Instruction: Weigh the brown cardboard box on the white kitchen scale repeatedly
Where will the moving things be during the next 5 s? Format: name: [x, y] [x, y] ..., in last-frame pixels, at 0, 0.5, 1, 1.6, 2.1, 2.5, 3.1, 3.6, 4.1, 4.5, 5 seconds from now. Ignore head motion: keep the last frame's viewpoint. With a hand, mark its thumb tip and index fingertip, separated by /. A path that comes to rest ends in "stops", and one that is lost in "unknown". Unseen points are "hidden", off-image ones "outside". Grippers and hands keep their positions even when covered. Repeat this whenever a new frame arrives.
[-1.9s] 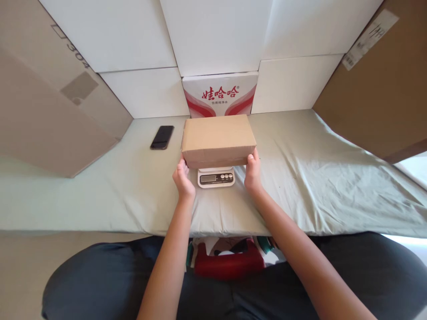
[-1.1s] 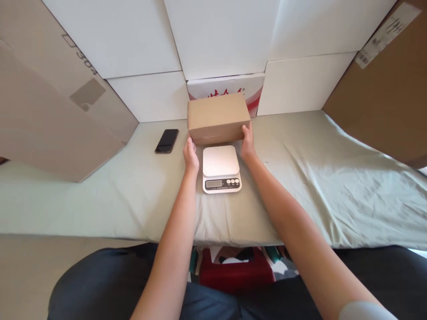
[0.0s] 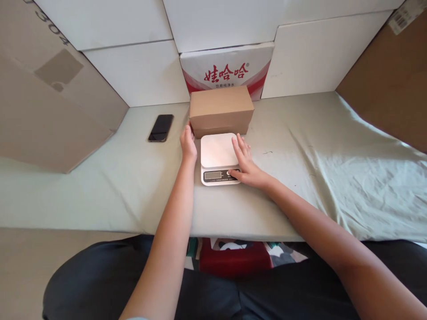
brown cardboard box: [221, 109] [221, 109] [221, 109] [221, 109] [221, 109] [220, 110] [217, 121] [220, 132] stops
left hand: [186, 122]/[192, 119] [186, 121]/[196, 120] [188, 120]/[197, 122] [187, 121]/[196, 122] [189, 122]/[196, 123] [189, 124]/[195, 120] [181, 158]/[182, 143] [183, 161]/[184, 146] [183, 161]/[180, 145] [164, 158]/[167, 142] [181, 169]/[176, 147]
right hand: [230, 171]/[231, 137] [240, 149]/[243, 135] [245, 121]/[245, 112] [238, 127]/[243, 113] [237, 127]/[243, 112] [238, 127]/[244, 110] [245, 156]/[258, 126] unknown

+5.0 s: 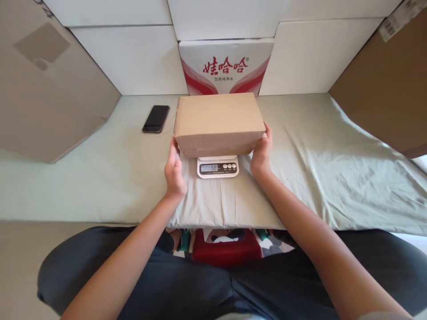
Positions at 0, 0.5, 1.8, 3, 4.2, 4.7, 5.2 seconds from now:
brown cardboard box: [219, 124] [219, 124] [219, 122] [215, 105] [214, 102] [214, 117] [219, 123]
left hand: [177, 160]/[172, 138] [178, 161]/[174, 138] [180, 150]/[180, 128] [178, 116]/[188, 109] [179, 115]/[186, 105] [171, 154]/[175, 132] [178, 154]/[179, 135]
right hand: [262, 134]/[261, 120] [268, 136]/[264, 118] [260, 141]/[251, 128] [247, 112]/[244, 107] [236, 115]/[236, 106] [242, 155]/[245, 130] unknown

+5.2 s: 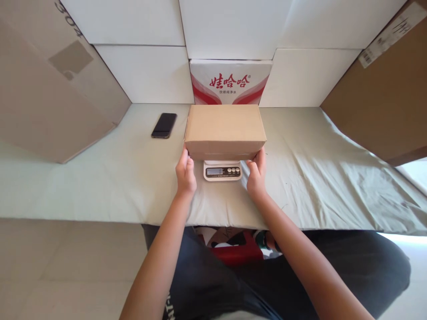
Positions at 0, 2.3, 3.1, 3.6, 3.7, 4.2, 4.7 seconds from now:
brown cardboard box: [225, 132] [225, 133] [228, 116] [217, 113] [218, 114] stops
left hand: [188, 158]/[188, 141] [182, 153]/[185, 138] [185, 139]/[194, 125] [185, 123]/[192, 121] [186, 123]/[194, 121] [190, 122]/[197, 120] [189, 121]/[196, 119]

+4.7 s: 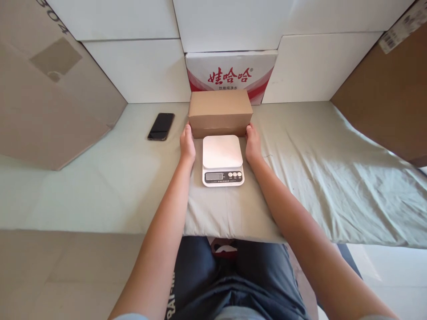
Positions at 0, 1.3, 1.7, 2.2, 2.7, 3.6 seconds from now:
brown cardboard box: [220, 113] [227, 131] stops
left hand: [186, 122]/[194, 119] [186, 160]/[186, 144] [180, 160]/[181, 144] [161, 160]/[160, 142] [168, 151]/[170, 136] [175, 151]/[179, 144]

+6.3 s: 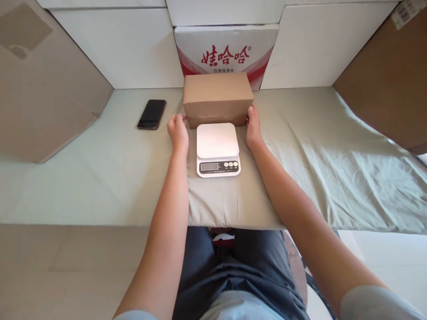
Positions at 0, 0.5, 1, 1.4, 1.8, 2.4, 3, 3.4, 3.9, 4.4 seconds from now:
brown cardboard box: [218, 100] [217, 99] [221, 79] [217, 119] [220, 122] stops
left hand: [178, 114]/[184, 120] [179, 105]/[188, 111] [165, 104]/[181, 104] [164, 152]/[174, 141] [171, 148]/[179, 142] [178, 149]/[180, 139] [169, 147]/[171, 137] [168, 146]/[172, 137] [169, 148]/[176, 140] [170, 147]/[176, 140]

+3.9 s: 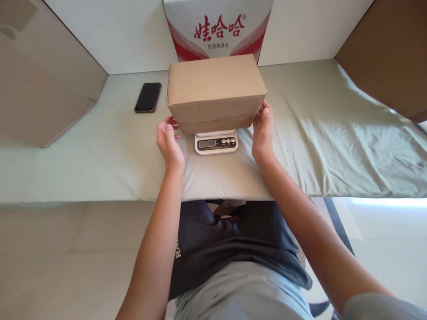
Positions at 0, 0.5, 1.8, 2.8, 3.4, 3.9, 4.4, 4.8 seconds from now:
brown cardboard box: [216, 93] [216, 93] [216, 95] [204, 44] [212, 75] [211, 76] [212, 75] [207, 62]
right hand: [266, 109]/[257, 97] [261, 111]/[251, 101] [260, 109]/[250, 99] [239, 62]/[242, 47] [235, 84]/[237, 76] [235, 86]/[237, 77] [233, 89]/[235, 76] [231, 81]/[237, 64]

